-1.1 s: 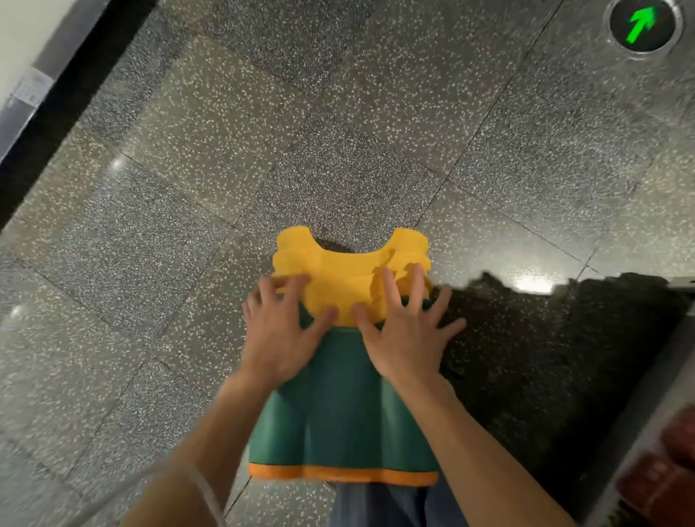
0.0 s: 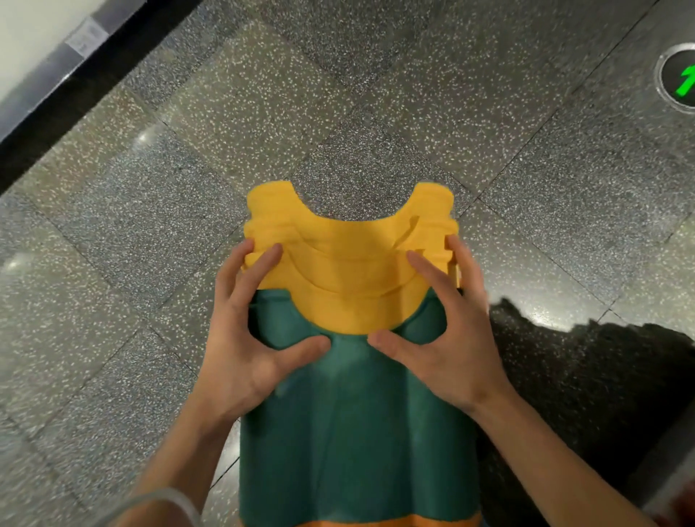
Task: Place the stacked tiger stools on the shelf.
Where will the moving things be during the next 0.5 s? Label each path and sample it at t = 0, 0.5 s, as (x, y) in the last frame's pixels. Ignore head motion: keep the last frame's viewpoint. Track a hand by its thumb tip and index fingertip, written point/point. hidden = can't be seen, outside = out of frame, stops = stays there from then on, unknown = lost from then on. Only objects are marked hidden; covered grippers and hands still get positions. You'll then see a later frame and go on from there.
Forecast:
stack of green, orange and yellow tiger stools: (355, 364) outside
left hand: (327, 348)/(284, 251) outside
right hand: (372, 340)/(405, 254) outside

